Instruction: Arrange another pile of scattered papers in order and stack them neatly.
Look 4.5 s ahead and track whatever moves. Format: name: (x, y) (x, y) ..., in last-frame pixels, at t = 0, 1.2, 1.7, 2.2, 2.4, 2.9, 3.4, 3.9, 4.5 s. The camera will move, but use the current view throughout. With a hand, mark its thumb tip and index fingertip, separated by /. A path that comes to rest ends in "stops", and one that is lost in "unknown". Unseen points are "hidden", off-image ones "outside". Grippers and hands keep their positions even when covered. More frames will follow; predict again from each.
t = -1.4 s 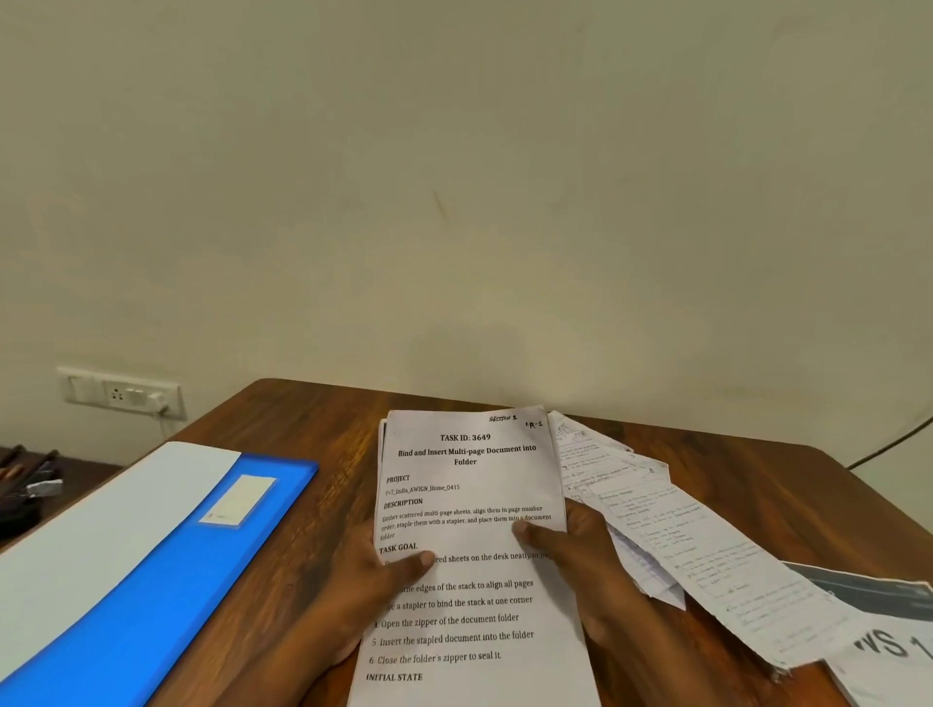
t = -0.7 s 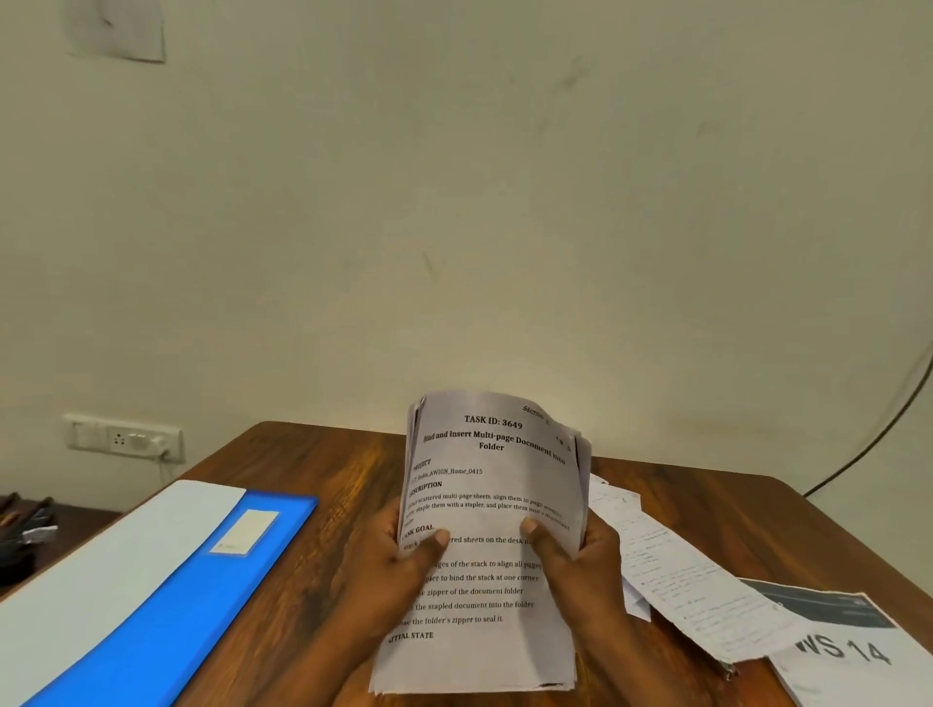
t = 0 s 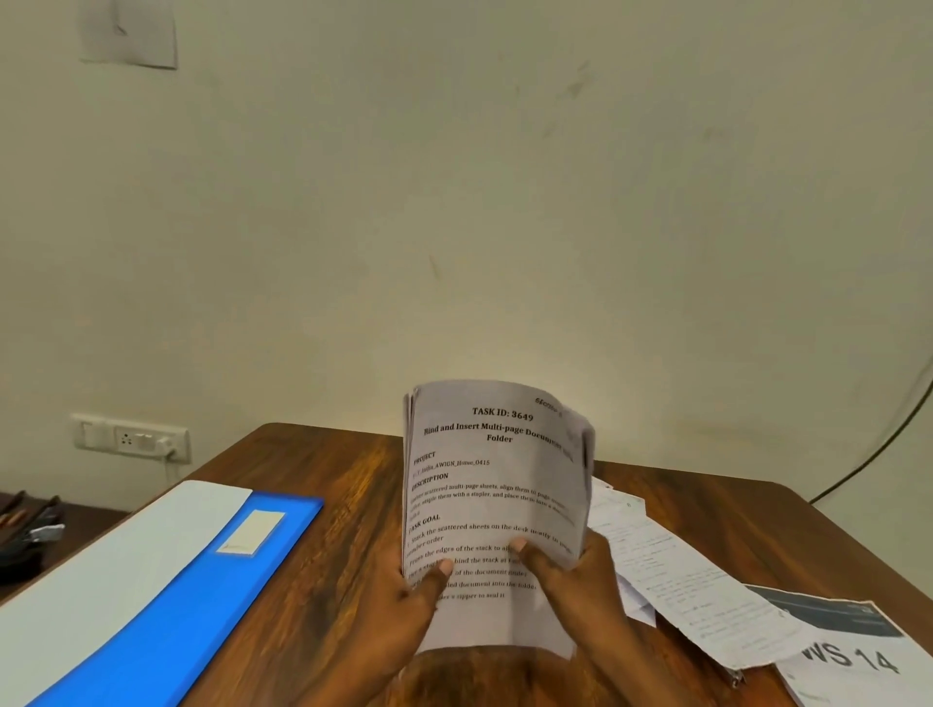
stack of printed papers: (496, 518) (517, 583) (511, 618) (512, 633) (512, 634) (511, 631) (511, 627) (507, 635) (509, 637)
left hand: (455, 563)/(447, 537) (422, 540)/(419, 516) (428, 549)/(424, 532) (414, 533)/(415, 514) (424, 539)/(415, 515) (444, 555)/(421, 530) (425, 528)/(433, 517) (429, 543)/(427, 528) (425, 546)/(424, 526)
right hand: (511, 538)/(533, 520) (583, 597)/(571, 584) (561, 588)/(558, 567) (538, 565)/(540, 553) stops

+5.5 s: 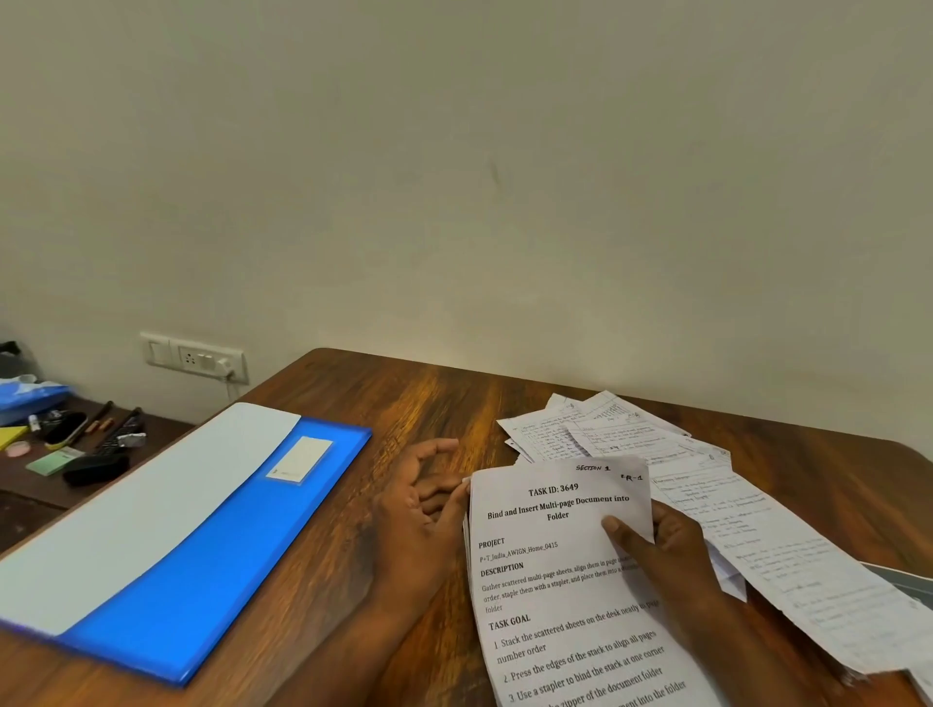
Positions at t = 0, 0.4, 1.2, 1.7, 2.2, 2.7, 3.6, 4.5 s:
stack of printed papers: (576, 601) (577, 603) (574, 598) (570, 594) (570, 597) (560, 599) (545, 618) (542, 619)
left hand: (471, 486)/(453, 446) (467, 481)/(455, 439) (469, 483)/(466, 470) (454, 481)/(467, 467) (456, 484)/(462, 465) (468, 497)/(471, 484) (476, 509)/(480, 498) (476, 508)/(479, 498)
right hand: (607, 521)/(606, 509) (606, 519)/(606, 510) (607, 522)/(606, 506) (609, 520)/(607, 507) (603, 524)/(604, 510) (601, 517)/(598, 503) (636, 503)/(641, 492) (627, 516)/(634, 497)

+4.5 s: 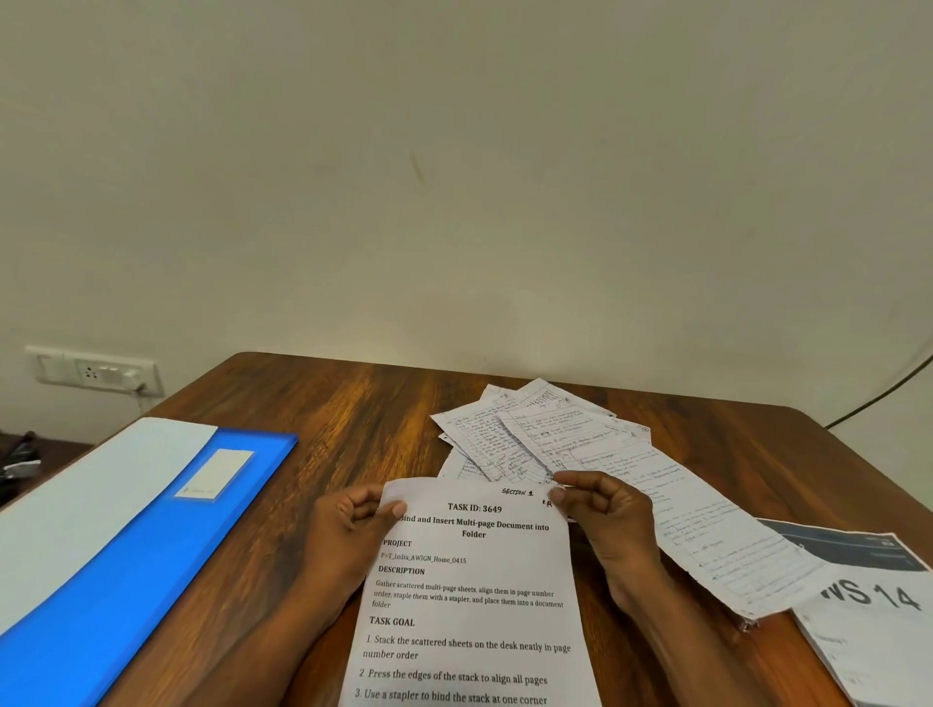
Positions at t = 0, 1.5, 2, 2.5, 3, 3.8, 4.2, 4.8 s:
stack of printed papers: (471, 609) (471, 610) (470, 609) (466, 585) (478, 538) (403, 478) (404, 478) (397, 475)
left hand: (403, 506)/(406, 496) (403, 508)/(404, 496) (400, 508)/(402, 498) (380, 489)/(380, 478) (420, 520)/(422, 499) (354, 480)/(348, 466) stops
right hand: (550, 499)/(556, 480) (548, 504)/(552, 498) (561, 490)/(554, 485) (518, 529)/(513, 515) (546, 489)/(540, 471) (534, 543)/(527, 516) (538, 544)/(524, 513) (522, 550)/(527, 519)

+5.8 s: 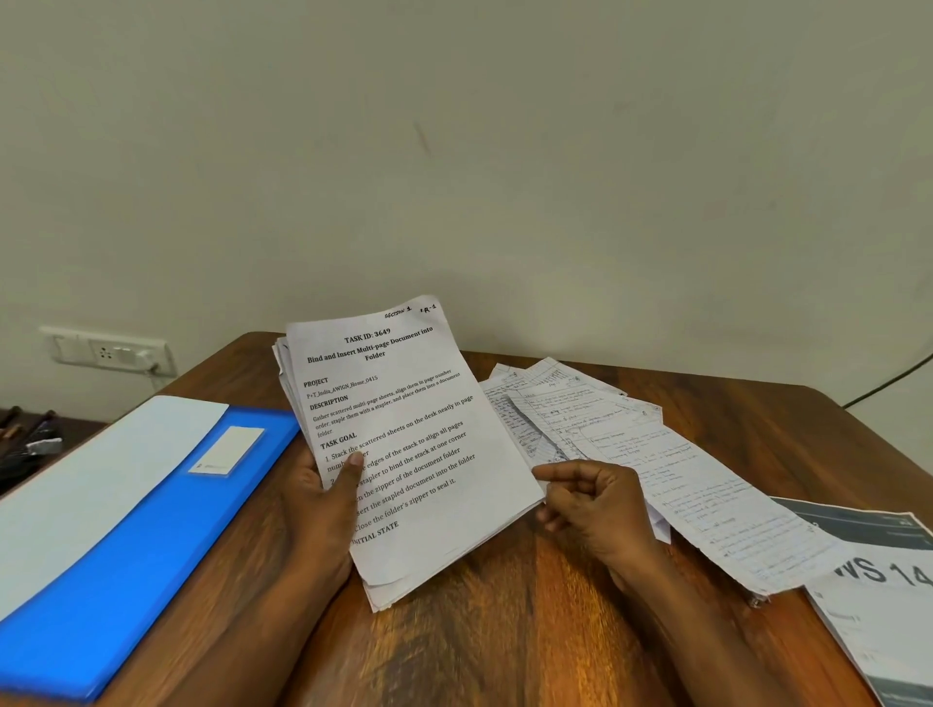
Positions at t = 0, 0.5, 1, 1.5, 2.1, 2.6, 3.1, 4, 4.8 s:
stack of printed papers: (405, 446) (407, 446) (407, 447) (426, 448) (450, 457) (541, 431) (554, 432) (556, 429) (500, 433)
left hand: (359, 453)/(350, 437) (358, 454)/(351, 439) (360, 454)/(351, 437) (373, 456)/(365, 437) (395, 462)/(390, 444) (429, 486)/(437, 458) (443, 507)/(433, 445) (430, 495)/(434, 477) (446, 505)/(453, 478)
right hand: (547, 489)/(538, 474) (551, 487)/(540, 474) (539, 496)/(538, 474) (547, 511)/(534, 476) (527, 508)/(524, 473) (567, 473)/(570, 450) (578, 470)/(580, 447) (576, 476)/(578, 442) (539, 480)/(546, 457)

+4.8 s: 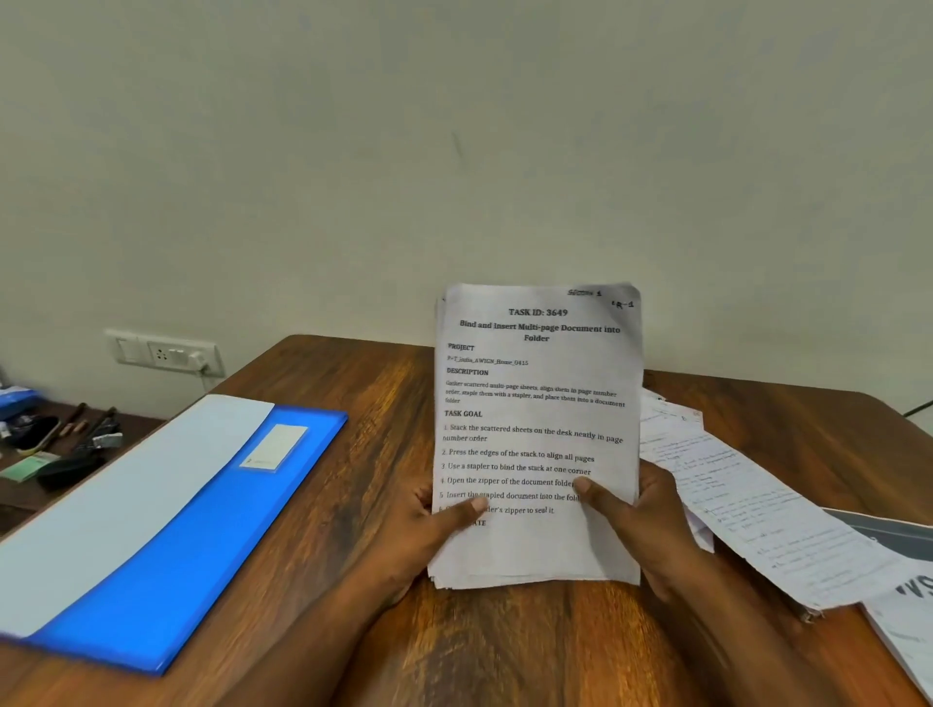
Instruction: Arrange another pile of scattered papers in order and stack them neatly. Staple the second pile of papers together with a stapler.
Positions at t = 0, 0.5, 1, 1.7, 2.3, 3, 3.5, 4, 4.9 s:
stack of printed papers: (536, 434) (551, 440) (551, 435) (566, 425) (589, 470) (561, 497) (566, 461) (550, 459) (544, 513)
left hand: (483, 504)/(489, 478) (491, 476)/(496, 454) (494, 483)/(499, 459) (480, 480)/(494, 459) (446, 433)/(484, 436) (445, 469)/(456, 478) (475, 465)/(463, 446) (467, 472)/(448, 455) (566, 543)/(524, 437)
right hand: (576, 482)/(583, 459) (586, 449)/(601, 430) (565, 484)/(585, 459) (619, 435)/(624, 409) (663, 423)/(658, 409) (639, 512)/(655, 487) (624, 502)/(634, 475) (620, 526)/(627, 498) (670, 581)/(685, 573)

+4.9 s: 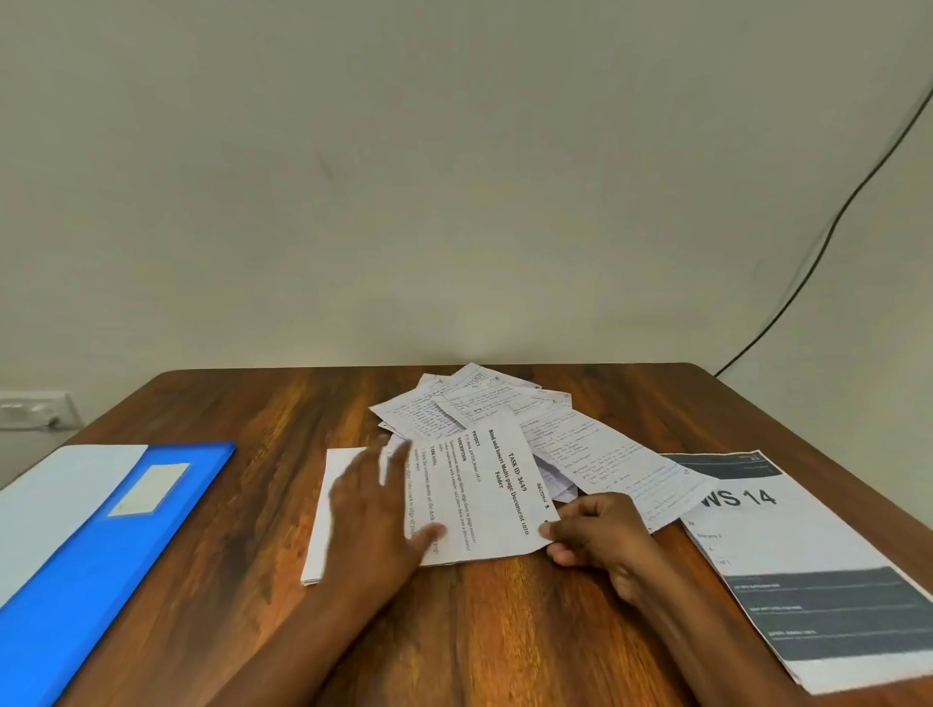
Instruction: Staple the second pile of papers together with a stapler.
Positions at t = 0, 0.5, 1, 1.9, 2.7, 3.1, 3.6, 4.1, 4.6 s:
stack of printed papers: (430, 500) (438, 501) (436, 494) (456, 476) (433, 486) (426, 492) (404, 493) (373, 486) (378, 489)
small metal stapler: (642, 532) (642, 532) (642, 532) (642, 532) (618, 497) (616, 483) (594, 508) (542, 505) (533, 503)
left hand: (450, 521)/(405, 434) (537, 526)/(536, 533) (546, 526)/(540, 536) (555, 508)/(535, 508) (549, 518)/(541, 527) (545, 521)/(540, 528) (512, 511)/(510, 523) (477, 491)/(477, 505) (494, 495)/(487, 514)
right hand: (539, 535)/(553, 526) (554, 523)/(561, 515) (776, 562)/(781, 549) (660, 528)/(696, 486) (580, 479)/(634, 417) (597, 503)/(624, 437) (580, 491)/(565, 484) (514, 483)/(517, 501) (503, 479)/(509, 506)

